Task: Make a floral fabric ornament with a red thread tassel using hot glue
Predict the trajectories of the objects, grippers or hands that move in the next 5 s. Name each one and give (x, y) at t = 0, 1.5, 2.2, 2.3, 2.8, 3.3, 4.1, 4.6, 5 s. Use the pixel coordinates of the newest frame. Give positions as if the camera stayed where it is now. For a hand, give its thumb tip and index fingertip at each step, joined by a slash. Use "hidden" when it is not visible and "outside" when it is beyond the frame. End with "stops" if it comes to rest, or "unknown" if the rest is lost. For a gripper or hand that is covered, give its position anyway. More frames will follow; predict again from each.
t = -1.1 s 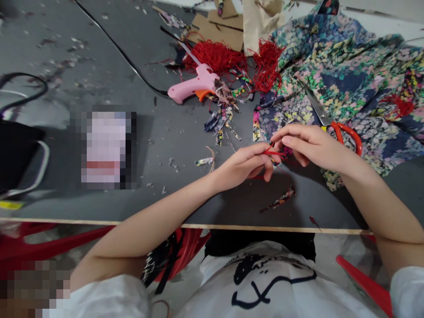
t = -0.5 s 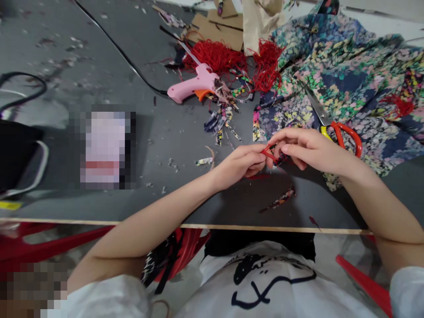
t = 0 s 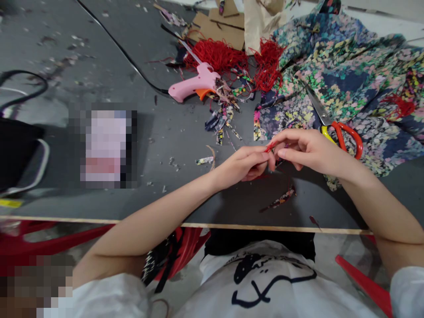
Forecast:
right hand: (276, 153)/(267, 153) (277, 145)/(283, 149) (272, 152)/(272, 151) (272, 152)/(273, 153) (276, 152)/(279, 153) (272, 152)/(271, 152) (272, 156)/(274, 155) (272, 159)/(274, 154) (275, 151)/(279, 150)

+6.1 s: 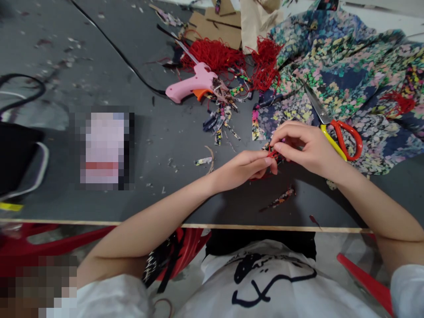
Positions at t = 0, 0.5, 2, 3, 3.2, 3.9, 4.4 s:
red thread tassel: (272, 155) (270, 155) (272, 157) (272, 158) (272, 158) (274, 156) (264, 143)
left hand: (277, 159)/(273, 174) (274, 160)/(272, 174) (276, 162)/(273, 177) (278, 163)/(273, 178) (278, 162)/(273, 178) (277, 160)/(274, 176) (270, 146)/(269, 160)
right hand: (276, 145)/(273, 150) (274, 154)/(271, 159) (276, 160)/(275, 163) (275, 160)/(277, 165) (278, 158)/(281, 164) (281, 149)/(287, 153) (275, 158)/(258, 143)

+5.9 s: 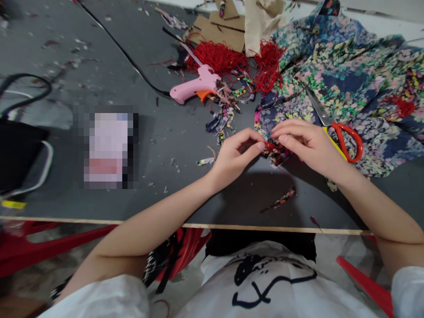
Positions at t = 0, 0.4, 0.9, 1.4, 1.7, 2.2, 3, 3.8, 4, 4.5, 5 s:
red thread tassel: (268, 147) (270, 150) (269, 160) (269, 155) (269, 158) (266, 158) (260, 138) (257, 141) (253, 136) hidden hidden
floral fabric and cardboard ornament piece: (278, 155) (278, 155) (278, 155) (278, 155) hidden hidden (279, 152) (271, 152) (265, 154) stops
left hand: (268, 143)/(264, 149) (274, 151)/(268, 157) (271, 138)/(286, 159) (280, 155)/(273, 167) (270, 150)/(281, 153) (276, 147)/(267, 162) (267, 137)/(260, 145) (265, 135)/(260, 142) (262, 131)/(257, 140) (260, 129)/(255, 139) (262, 142)/(261, 152)
right hand: (276, 140)/(272, 149) (272, 152)/(268, 154) (272, 147)/(275, 149) (273, 139)/(275, 144) (270, 159)/(272, 165) (267, 154)/(266, 159) (282, 160)/(296, 151) (286, 162)/(272, 157) (270, 160)/(262, 151) (264, 161)/(263, 157) (273, 148)/(264, 145)

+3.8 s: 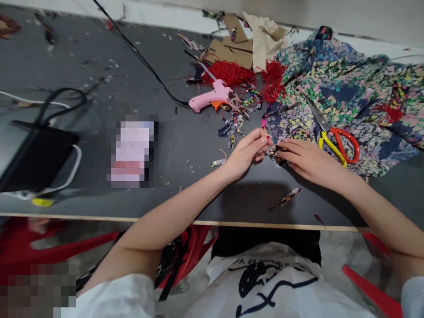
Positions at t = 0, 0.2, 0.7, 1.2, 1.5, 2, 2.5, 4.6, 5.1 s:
red thread tassel: (268, 141) (265, 138) hidden hidden hidden hidden (252, 161) stops
pink hot glue gun: (217, 95) (217, 95) (217, 95) (217, 95) (217, 95) (217, 95) (217, 95) (224, 114) (226, 115)
left hand: (274, 137)/(268, 144) (271, 134)/(265, 142) (269, 132)/(264, 141) (269, 145)/(267, 153) (269, 142)/(269, 150) (266, 144)/(265, 149) (253, 152)/(257, 149) (228, 129)/(221, 121) unknown
right hand: (291, 163)/(278, 159) (275, 161)/(268, 154) (270, 162)/(269, 159) (278, 150)/(270, 148) (274, 160)/(269, 141) (279, 151)/(273, 148) (278, 151)/(272, 148) (257, 155)/(235, 130) (262, 126)/(265, 136)

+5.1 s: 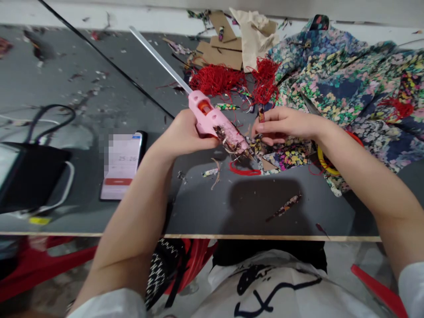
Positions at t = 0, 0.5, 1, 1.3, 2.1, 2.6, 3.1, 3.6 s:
pink hot glue gun: (213, 122) (216, 122) (212, 117) (213, 117) (217, 145) (222, 151) (222, 152) (225, 154)
small floral fabric scrap: hidden (254, 146) (250, 138) (265, 95) (262, 104) hidden hidden hidden
right hand: (253, 132)/(257, 143) (255, 159)/(247, 154) (248, 147)/(251, 147) (262, 107)/(254, 113) (255, 105)/(253, 107) (254, 135)/(244, 138) (248, 140)/(251, 144) (240, 149)/(244, 151)

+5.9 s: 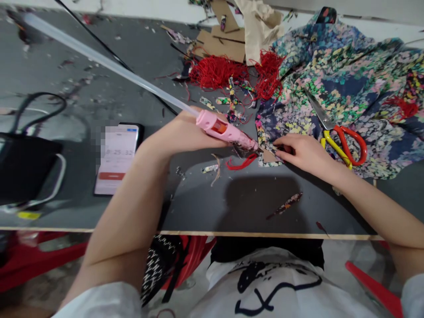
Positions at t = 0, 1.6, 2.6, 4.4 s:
pink hot glue gun: (223, 131) (238, 138) hidden (233, 122)

